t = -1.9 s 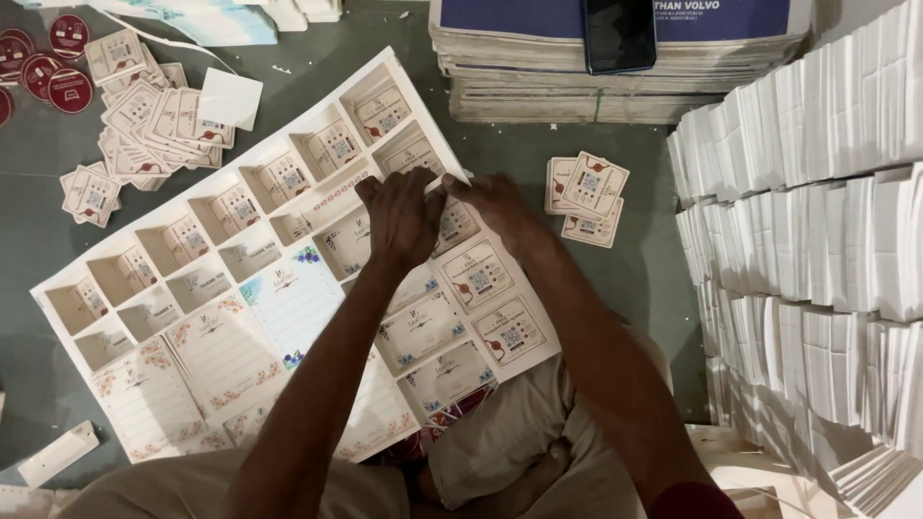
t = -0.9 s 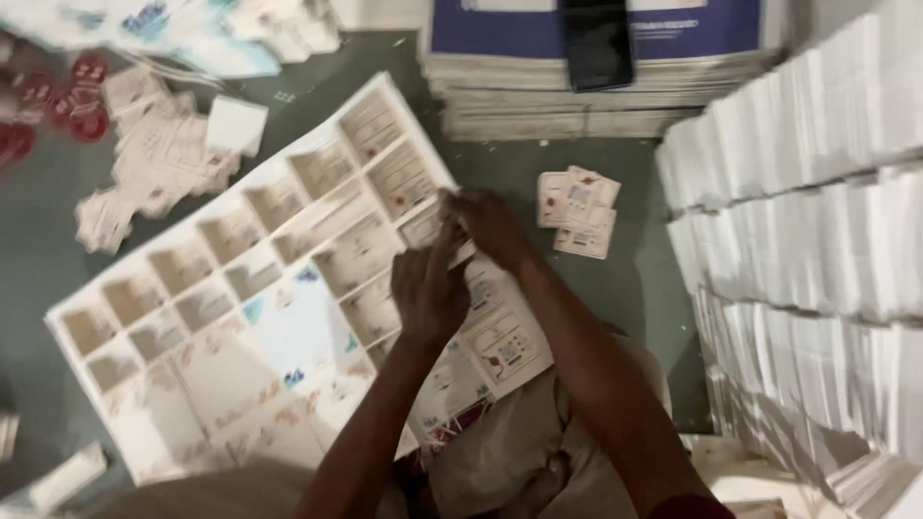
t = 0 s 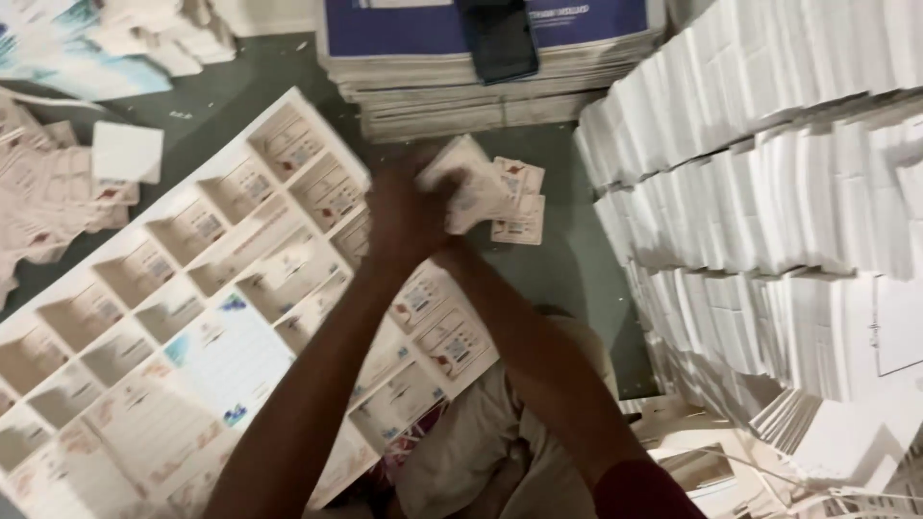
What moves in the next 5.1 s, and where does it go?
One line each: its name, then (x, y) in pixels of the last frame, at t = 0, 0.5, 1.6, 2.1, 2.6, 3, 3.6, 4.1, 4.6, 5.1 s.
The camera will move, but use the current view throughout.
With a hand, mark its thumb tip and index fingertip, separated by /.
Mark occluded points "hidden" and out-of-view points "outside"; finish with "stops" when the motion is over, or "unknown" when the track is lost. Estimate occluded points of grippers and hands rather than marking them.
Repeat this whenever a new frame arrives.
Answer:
large stack of die-cut printed sheets: (234, 353) (246, 351) (240, 356) (236, 358) (233, 358) (236, 356) (243, 341) (255, 337) (250, 337) (253, 330)
bunch of square QR-code cards: (469, 185) (521, 190) stops
bunch of blue floral cards: hidden hidden (346, 318) (340, 318) (334, 318) (330, 364) (363, 337) (376, 321) (376, 337) (374, 330)
left hand: (455, 178)/(445, 157) (401, 179)/(387, 168) (351, 295)/(355, 295) (349, 296)/(340, 301) (350, 334)/(332, 315) (312, 363)/(296, 340) (358, 353)/(347, 329) (386, 310)/(372, 296) (401, 303)/(398, 304) (401, 341)/(388, 291)
right hand: (391, 201)/(392, 216) (391, 204)/(388, 210) (382, 223)/(378, 223) (382, 222)/(380, 226) (379, 220)/(377, 223) (383, 221)/(383, 223) (419, 258)/(428, 240) (430, 242)/(440, 245) (425, 241)/(433, 240) (425, 235)/(441, 240)

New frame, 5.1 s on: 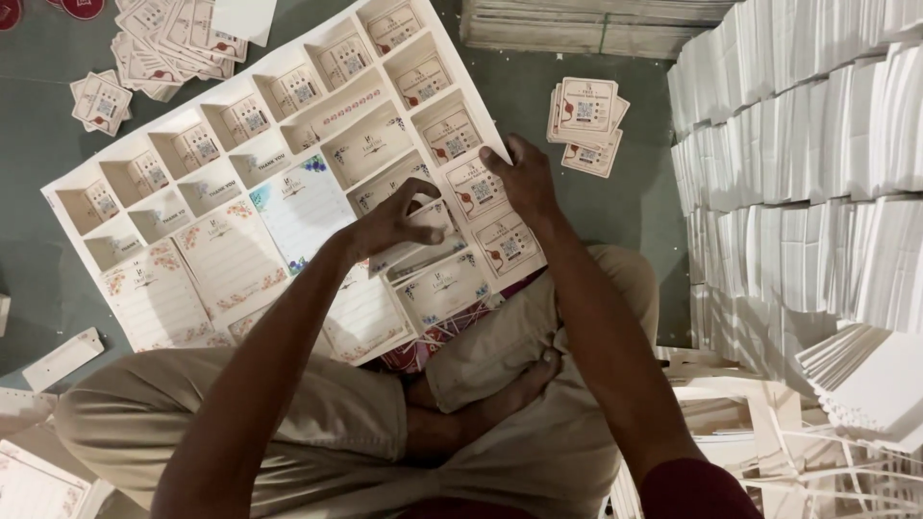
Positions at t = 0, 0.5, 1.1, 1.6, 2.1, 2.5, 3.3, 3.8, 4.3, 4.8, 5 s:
large stack of die-cut printed sheets: (310, 205) (311, 205) (310, 205) (315, 211) (317, 208) (332, 206) (324, 208) (326, 205) (324, 207) (304, 214) (302, 211)
bunch of blue floral cards: (418, 228) (430, 228) (384, 208) (433, 356) (449, 269) (448, 274) (461, 282) (476, 289) (403, 318) (482, 340) (410, 280)
left hand: (443, 237)/(436, 200) (446, 264)/(431, 199) (389, 197)/(388, 199) (436, 346)/(466, 314) (468, 289)/(444, 244) (470, 291)/(463, 242) (480, 245)/(464, 262) (506, 280)/(477, 260) (366, 268)/(387, 305) (493, 300)/(478, 310) (488, 277)/(481, 294)

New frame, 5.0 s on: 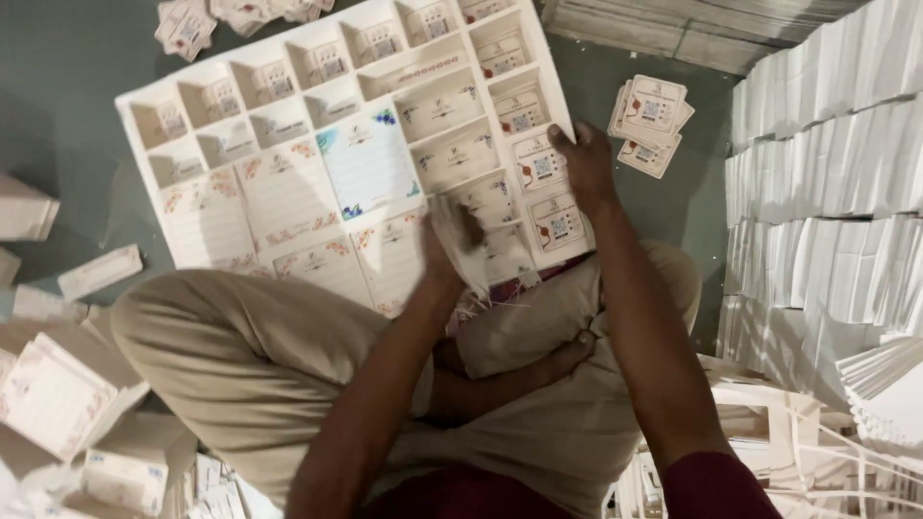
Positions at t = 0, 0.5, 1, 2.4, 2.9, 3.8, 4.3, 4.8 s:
large stack of die-cut printed sheets: (371, 160) (407, 158) (430, 136) (425, 172) (425, 172) (459, 170) (447, 172) (453, 162)
bunch of blue floral cards: (459, 245) (374, 354) (256, 399) hidden hidden hidden hidden hidden
bunch of square QR-code cards: (539, 163) (539, 163) (539, 163) (539, 163) (601, 182) (605, 185) (597, 182) (560, 111)
left hand: (535, 255)/(522, 271) (394, 360)/(375, 351) (272, 432)/(212, 389) (224, 172)/(199, 168) (606, 208)/(594, 146) (622, 201)/(599, 144) (607, 201)/(591, 168) (568, 127)/(548, 111)
right hand: (550, 127)/(550, 139) (564, 116)/(584, 115) (598, 116)/(617, 127) (613, 145)/(610, 149) (623, 143)/(609, 153) (606, 137)/(596, 164) (608, 133)/(589, 156) (618, 130)/(597, 151)

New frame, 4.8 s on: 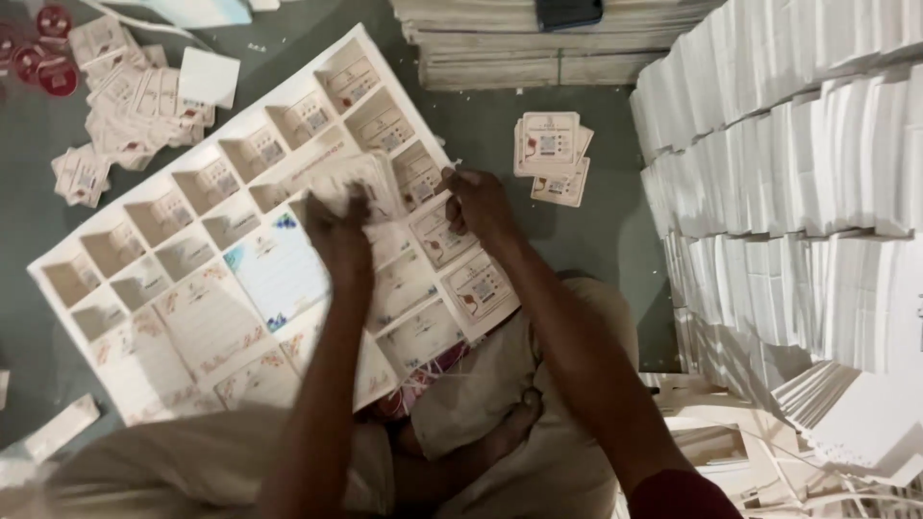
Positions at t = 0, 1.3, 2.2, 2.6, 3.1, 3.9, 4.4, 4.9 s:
large stack of die-cut printed sheets: (281, 264) (268, 302) (267, 302) (266, 298) (251, 300) (262, 301) (264, 291) (266, 292)
bunch of square QR-code cards: (353, 190) (535, 158) (535, 158) (535, 158) (535, 158) (535, 158) (535, 158) hidden
bunch of square QR-code cards: hidden (439, 252) (438, 258) (438, 263) (434, 253) (436, 261) (393, 188) (514, 162)
left hand: (377, 197)/(355, 186) (432, 231)/(418, 231) (423, 234)/(419, 225) (426, 230)/(426, 230) (424, 232)/(415, 228) (443, 261)/(427, 229) (378, 183)/(364, 170) (485, 144)/(481, 124)
right hand: (446, 173)/(439, 197) (447, 202)/(453, 197) (426, 212)/(435, 219) (431, 214)/(422, 218) (433, 225)/(449, 211) (433, 213)/(431, 234) (431, 210)/(437, 221) (454, 208)/(463, 203)

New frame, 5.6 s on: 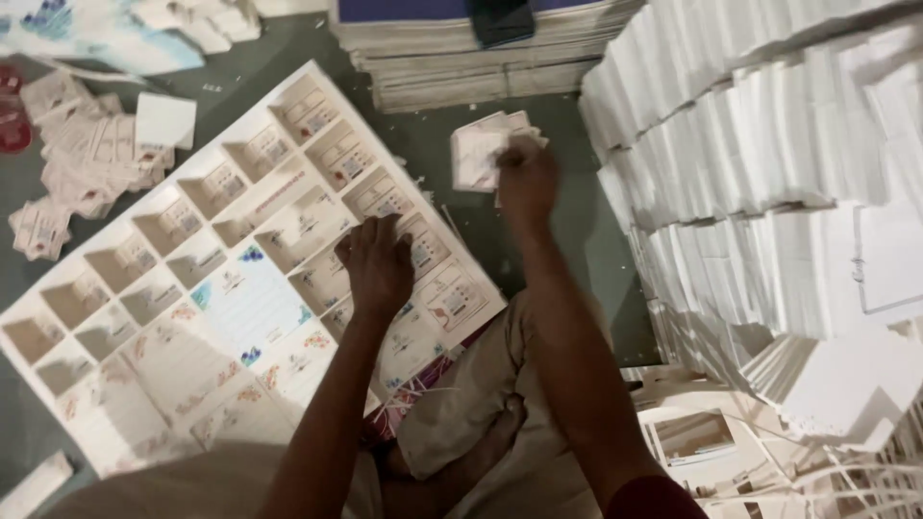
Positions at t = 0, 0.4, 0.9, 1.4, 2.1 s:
bunch of square QR-code cards: (420, 248) (421, 254) (421, 255) (423, 255) (497, 151)
left hand: (408, 236)/(397, 219) (405, 234)/(399, 233) (404, 222)/(400, 225) (434, 258)/(426, 240) (515, 137)/(507, 101)
right hand: (497, 158)/(506, 148) (426, 199)/(438, 200) (406, 209)/(409, 218) (415, 201)/(411, 219) (431, 201)/(438, 214)

